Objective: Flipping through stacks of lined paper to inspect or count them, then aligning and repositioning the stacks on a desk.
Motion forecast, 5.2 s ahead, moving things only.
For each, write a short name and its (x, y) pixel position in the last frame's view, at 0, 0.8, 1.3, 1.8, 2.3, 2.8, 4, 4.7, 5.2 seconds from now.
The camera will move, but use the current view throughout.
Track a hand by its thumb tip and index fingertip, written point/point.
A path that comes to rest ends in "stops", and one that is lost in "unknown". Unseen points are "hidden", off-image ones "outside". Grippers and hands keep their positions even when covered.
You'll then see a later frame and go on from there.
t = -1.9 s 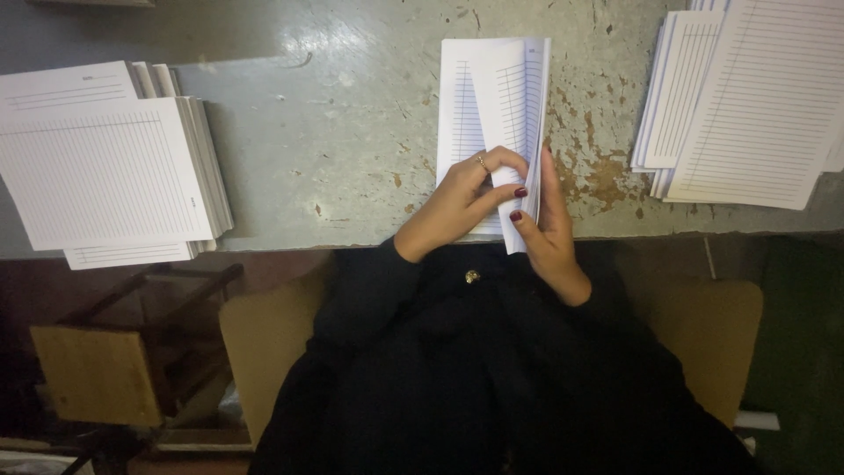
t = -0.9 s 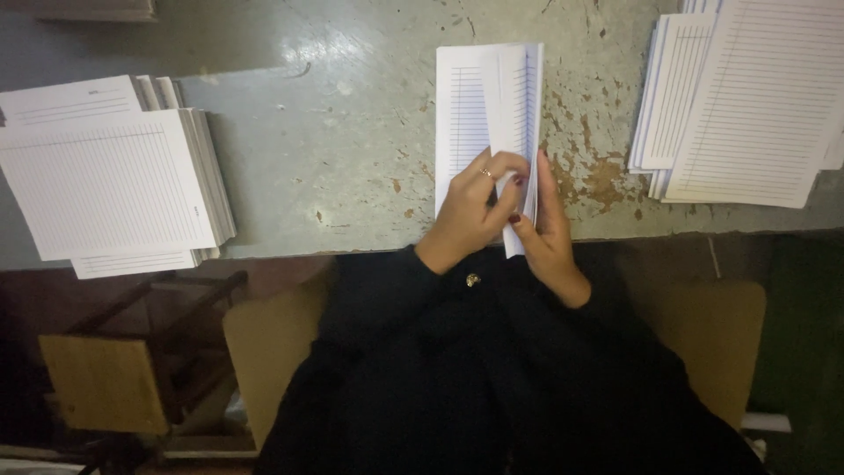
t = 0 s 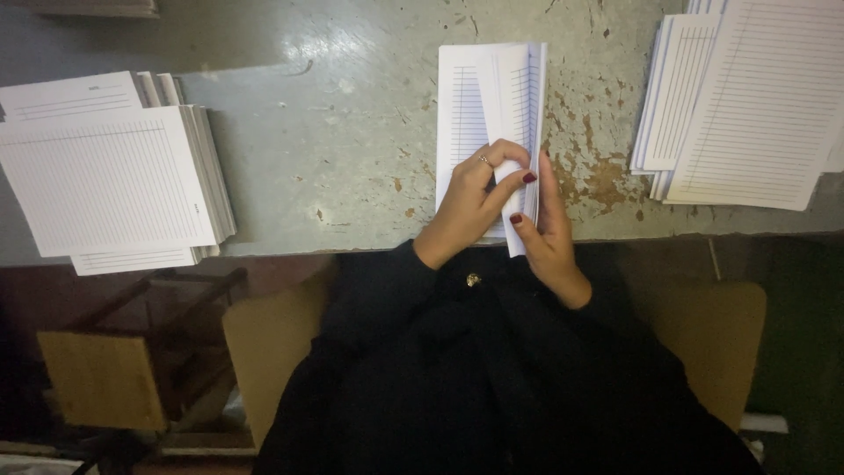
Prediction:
batch of lined paper sheets: (491, 140) (491, 143) (492, 143) (492, 143) (492, 142) (495, 144) (492, 142) (485, 141) (482, 166)
stack of lined paper sheets: (541, 136) (541, 138) (541, 138) (540, 138) (541, 137) (540, 138) (541, 137) (525, 173) (525, 173)
left hand: (531, 169)/(529, 167) (519, 168)/(524, 153) (509, 168)/(530, 158) (534, 174)/(533, 161) (529, 172)/(532, 162) (515, 169)/(507, 114) (531, 172)/(532, 163) (503, 175)/(509, 170) (444, 176)/(401, 133)
right hand: (519, 216)/(549, 157) (518, 212)/(548, 155) (519, 216)/(546, 158) (518, 214)/(546, 159) (517, 215)/(547, 158) (515, 215)/(544, 156) (518, 216)/(548, 159) (564, 203)/(596, 158) (531, 211)/(546, 172)

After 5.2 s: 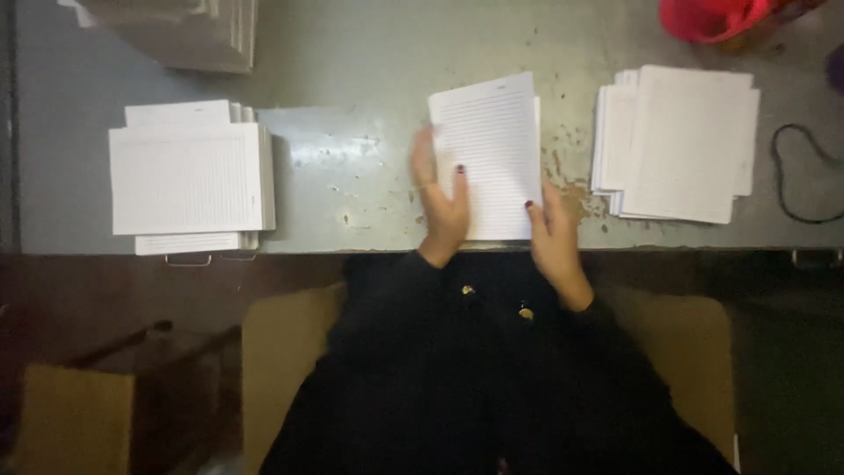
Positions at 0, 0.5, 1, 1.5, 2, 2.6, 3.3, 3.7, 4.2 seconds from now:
batch of lined paper sheets: (488, 158) (375, 214) (418, 195) (723, 120) (700, 126) stops
stack of lined paper sheets: (535, 132) (535, 132) (535, 132) (535, 132) (535, 132) (514, 213) (498, 196) (502, 178) (502, 186)
left hand: (461, 162)/(430, 129) (345, 232)/(349, 201) (382, 219)/(377, 223) (515, 183)/(514, 159) (508, 191)/(496, 155) (457, 215)/(427, 176) (447, 211)/(440, 184) (460, 201)/(453, 174) (450, 202)/(454, 184)
right hand: (528, 200)/(537, 172) (434, 213)/(414, 206) (470, 219)/(468, 213) (741, 171)/(747, 165) (712, 201)/(674, 228) (553, 254)/(547, 249) (541, 212)/(536, 218) (531, 215)/(537, 228) (532, 217)/(536, 234)

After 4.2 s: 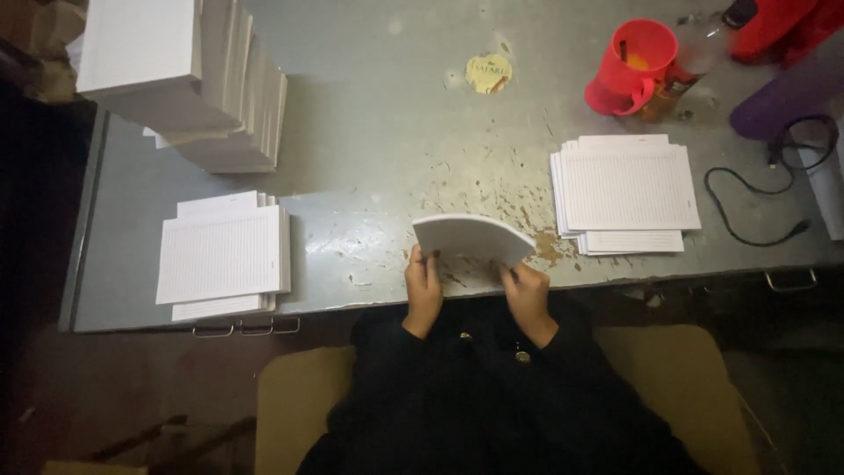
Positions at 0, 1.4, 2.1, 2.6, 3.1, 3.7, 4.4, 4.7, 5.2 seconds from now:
left hand: (431, 257)/(434, 241) (453, 230)/(464, 222) (420, 247)/(429, 239) (421, 263)/(437, 247) (434, 255)/(446, 247) (427, 248)/(441, 234) (427, 244)/(434, 238) stops
right hand: (503, 268)/(508, 282) (492, 259)/(492, 239) (506, 249)/(510, 233) (505, 247)/(508, 231) (506, 234)/(507, 219) (504, 226)/(507, 219) (508, 232)/(508, 217) (513, 230)/(510, 216) (507, 233)/(506, 226)

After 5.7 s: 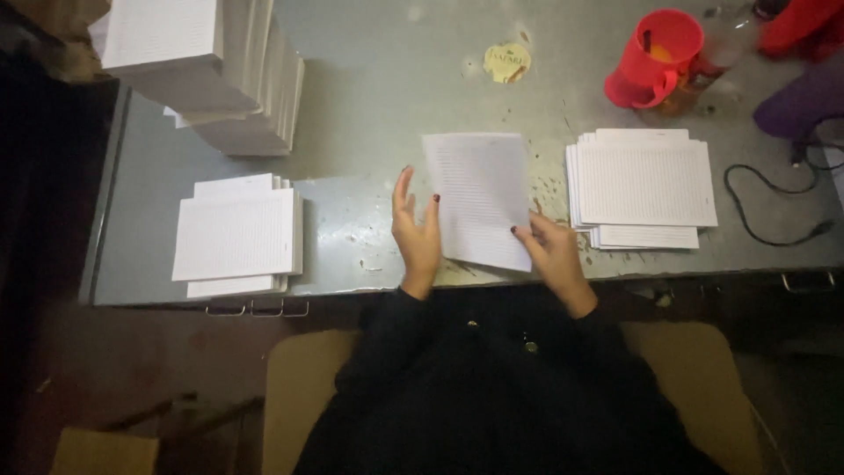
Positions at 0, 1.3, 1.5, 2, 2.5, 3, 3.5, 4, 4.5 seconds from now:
stack of lined paper sheets: (480, 199) (467, 211) (481, 213) (479, 212) (479, 210) stops
left hand: (436, 196)/(405, 171) (471, 211)/(478, 202) (494, 230)/(497, 211) (494, 226)/(496, 212) (493, 224)/(495, 212) (480, 211)/(482, 195) (497, 222)/(495, 215) stops
right hand: (511, 228)/(513, 216) (465, 256)/(486, 201) (489, 249)/(515, 200) (493, 255)/(510, 203) (494, 255)/(511, 204) (491, 250)/(507, 198) (495, 257)/(510, 205) stops

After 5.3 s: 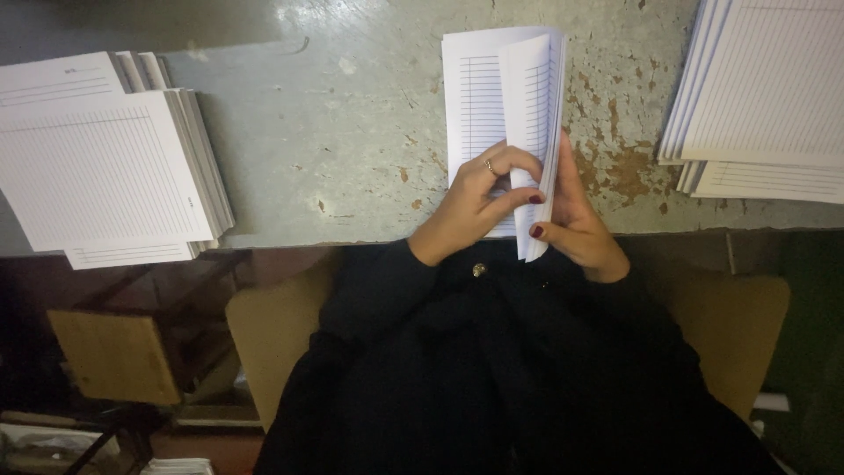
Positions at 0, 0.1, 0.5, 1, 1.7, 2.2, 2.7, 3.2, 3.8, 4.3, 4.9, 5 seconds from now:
left hand: (540, 191)/(542, 179) (540, 190)/(543, 178) (538, 186)/(541, 177) (523, 177)/(517, 115) (540, 190)/(546, 175) (540, 188)/(545, 174) (536, 183)/(545, 170) (542, 199)/(546, 179) (540, 191)/(546, 176) stops

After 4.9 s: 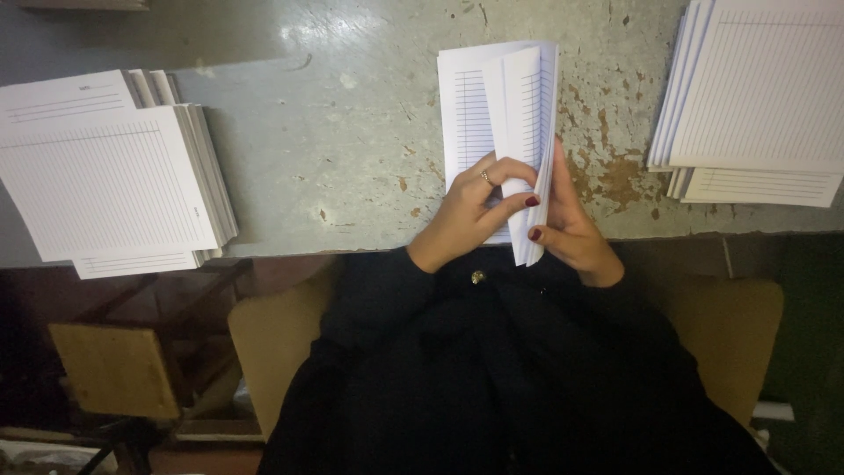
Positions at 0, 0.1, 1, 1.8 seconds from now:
left hand: (531, 194)/(536, 181) (531, 195)/(536, 181) (528, 200)/(539, 184) (539, 213)/(538, 189)

